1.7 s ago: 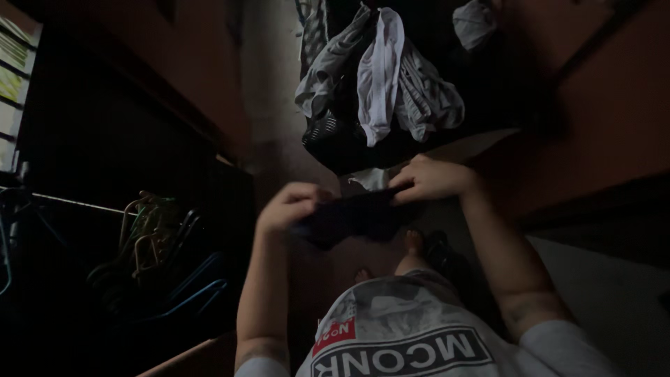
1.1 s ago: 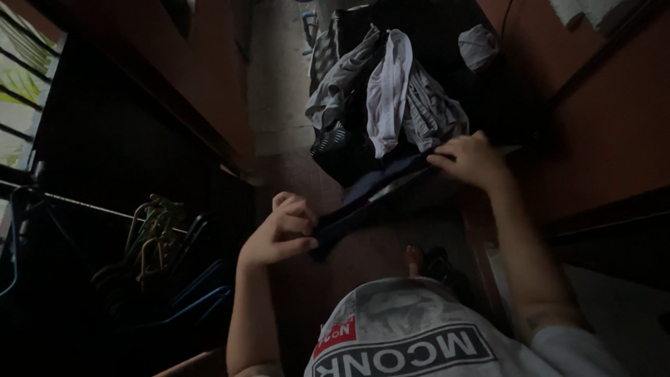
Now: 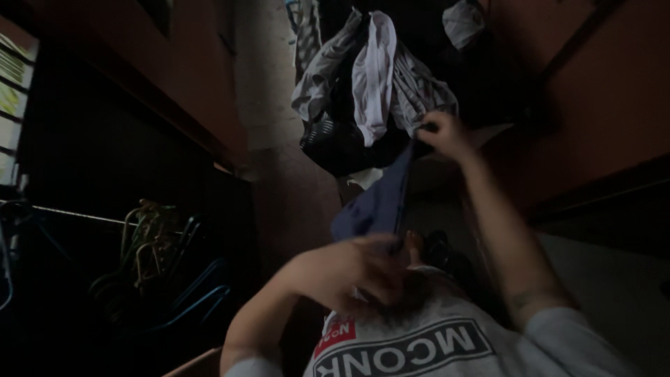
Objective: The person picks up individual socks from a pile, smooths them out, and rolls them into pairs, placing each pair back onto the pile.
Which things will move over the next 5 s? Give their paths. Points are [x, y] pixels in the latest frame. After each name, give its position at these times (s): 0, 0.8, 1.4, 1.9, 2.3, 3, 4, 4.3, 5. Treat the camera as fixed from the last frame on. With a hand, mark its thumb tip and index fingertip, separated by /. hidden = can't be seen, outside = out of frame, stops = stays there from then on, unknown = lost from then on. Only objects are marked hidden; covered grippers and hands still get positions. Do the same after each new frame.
navy blue underwear: [379, 204] [406, 173] [379, 193] [404, 233] [366, 203] [382, 211] [385, 225] [372, 199] [380, 217]
left hand: [371, 318]/[387, 307] [359, 208]/[357, 199] [360, 193]/[366, 169] [379, 212]/[388, 205] [364, 196]/[351, 187] [367, 205]/[366, 194] [367, 221]/[373, 202] [368, 199]/[359, 192] [361, 190]/[381, 197]
right hand: [419, 133]/[423, 124] [454, 128]/[453, 119] [401, 175]/[396, 175] [387, 240]/[384, 243] [380, 211]/[373, 180] [380, 222]/[381, 191] [385, 225]/[373, 208] [374, 210]/[381, 186] [393, 194]/[390, 190]

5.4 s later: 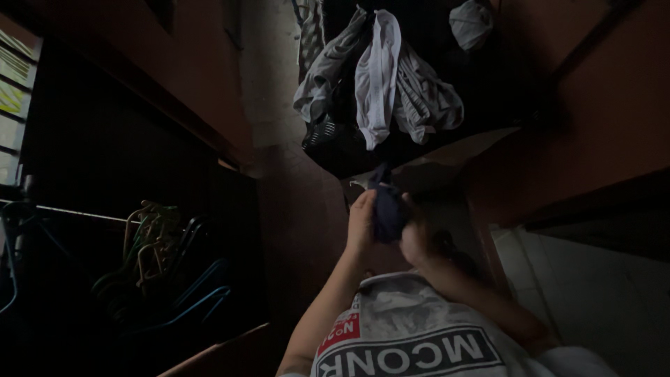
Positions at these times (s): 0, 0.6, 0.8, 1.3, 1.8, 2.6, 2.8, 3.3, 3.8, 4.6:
navy blue underwear: [386, 209] [377, 211] [369, 207] [420, 191] [453, 142] [445, 117] [438, 94] [421, 42] [437, 53] [437, 53]
white underwear: [377, 78] [377, 78] [377, 78] [377, 78] [377, 78] [377, 78] [377, 78] [358, 82] [356, 86] [337, 219]
left hand: [371, 193]/[383, 193] [357, 191]/[366, 201] [347, 188]/[358, 195] [387, 175]/[391, 188] [411, 138]/[419, 150] [418, 123]/[407, 110] [411, 115]/[384, 91] [355, 148]/[350, 136] [351, 159]/[347, 138] [286, 198]/[269, 206]
right hand: [409, 199]/[388, 194] [398, 201]/[381, 208] [370, 240]/[371, 207] [409, 213]/[413, 192] [422, 194]/[415, 191] [455, 138]/[429, 139] [418, 127]/[426, 106] [399, 97]/[399, 68] [363, 129]/[366, 127] [396, 176]/[399, 180]

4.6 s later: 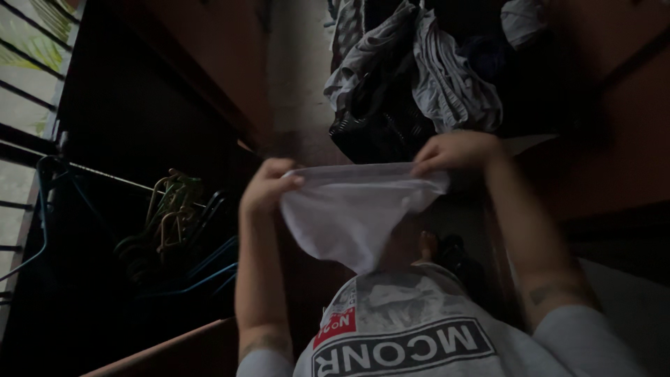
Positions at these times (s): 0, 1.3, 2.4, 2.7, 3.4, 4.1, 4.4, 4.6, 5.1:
white underwear: [356, 209] [386, 196] [350, 153] [358, 182] [376, 195] [373, 200] [375, 196] [368, 192] [378, 188]
left hand: [306, 183]/[289, 189] [339, 214]/[356, 190] [356, 170]/[347, 142] [360, 182]/[340, 163] [368, 177]/[376, 177] [356, 176]/[367, 181] [356, 180]/[371, 180] [364, 178]/[372, 179] [354, 179]/[363, 182]
right hand: [417, 174]/[419, 179] [418, 142]/[420, 135] [353, 187]/[367, 171] [364, 182]/[368, 163] [386, 178]/[380, 171] [385, 188]/[372, 178] [382, 180]/[377, 172] [389, 199]/[380, 193] [373, 214]/[382, 178]

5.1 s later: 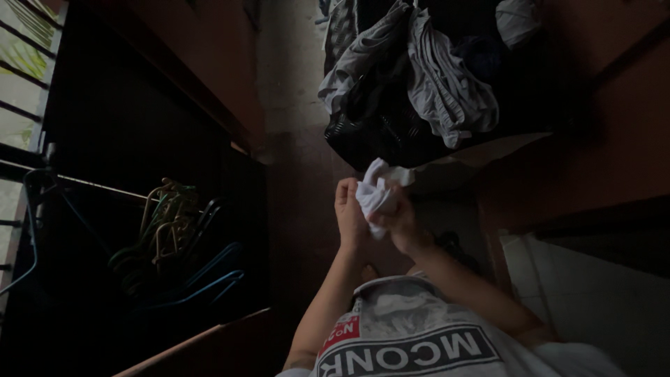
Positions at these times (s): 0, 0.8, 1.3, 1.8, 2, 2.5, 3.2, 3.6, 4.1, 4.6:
white underwear: [376, 195] [432, 200] [454, 33] [454, 41] stops
light gray underwear: [449, 86] [449, 86] [438, 105] [406, 145] [377, 169] [345, 201] [368, 232] [371, 217] [365, 200] [366, 226]
left hand: [352, 184]/[360, 187] [416, 177]/[412, 171] [430, 127]/[403, 109] [381, 142]/[390, 131] [350, 163]/[346, 140] [293, 192]/[297, 202] [320, 236]/[320, 228] [322, 241]/[317, 222] [325, 223]/[310, 212] [315, 224]/[312, 216]
right hand: [372, 220]/[380, 183] [447, 190]/[422, 183] [448, 38]/[458, 34] [410, 112]/[385, 85] [427, 114]/[414, 106] [411, 195]/[406, 192] [407, 211]/[409, 209] [417, 203]/[429, 187] [419, 183]/[426, 172] [414, 196]/[410, 196]

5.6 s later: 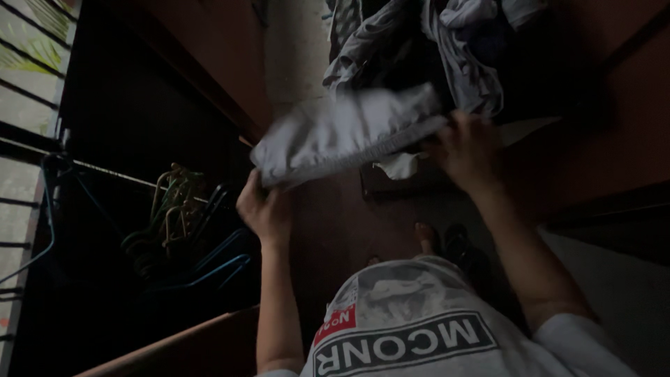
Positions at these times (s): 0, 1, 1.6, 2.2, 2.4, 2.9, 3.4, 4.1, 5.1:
light gray underwear: [345, 134] [384, 171] [373, 215] [373, 217] [380, 199] [385, 197] [370, 177] [434, 175] [464, 143]
gray underwear with lettered waistband: [470, 75] [470, 75] [470, 75] [470, 75] [470, 75] [470, 75] [470, 75] [470, 75] [446, 82]
left hand: [282, 187]/[280, 179] [354, 165]/[351, 164] [362, 192]/[376, 171] [371, 207]/[366, 176] [376, 208]/[372, 184] [364, 181]/[386, 182] [348, 173]/[359, 170] [404, 165]/[401, 178] [416, 91]/[381, 80]
right hand: [433, 149]/[439, 134] [414, 164]/[416, 147] [391, 161]/[384, 163] [388, 212]/[369, 178] [380, 218]/[372, 179] [400, 179]/[393, 164] [379, 205]/[382, 186] [413, 204]/[417, 186] [466, 134]/[450, 140]

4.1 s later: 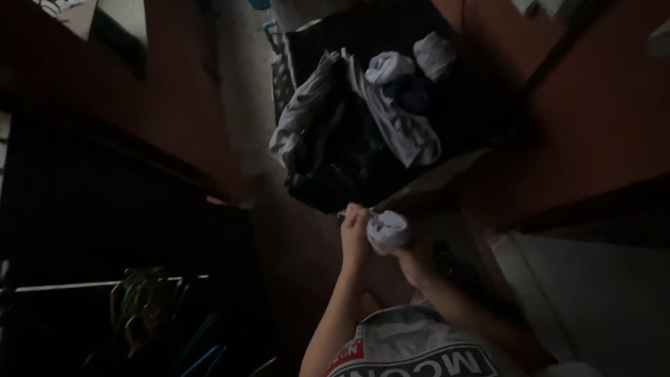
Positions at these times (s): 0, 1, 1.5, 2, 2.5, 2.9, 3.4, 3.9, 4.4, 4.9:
light gray underwear: [387, 229] [413, 183] [361, 117] [355, 130] stops
gray underwear with lettered waistband: [402, 128] [379, 149] [329, 171] [325, 239] [369, 229] [348, 218] [349, 249] [351, 231] [357, 230] [365, 221]
left hand: [366, 210]/[367, 222] [364, 134]/[330, 129] [285, 179]/[300, 155] [273, 227]/[294, 205] [314, 243]/[317, 244] [285, 235]/[283, 241] [301, 248]/[299, 240] [311, 253]/[303, 251] [296, 247]/[288, 247] [299, 249]/[298, 230]
right hand: [384, 243]/[385, 224] [419, 165]/[407, 171] [368, 138]/[385, 113] [353, 188]/[336, 194] [430, 146]/[424, 167] [403, 186]/[402, 178] [398, 228]/[395, 220] [401, 217]/[406, 198] [418, 199]/[420, 202] [422, 158]/[428, 162]

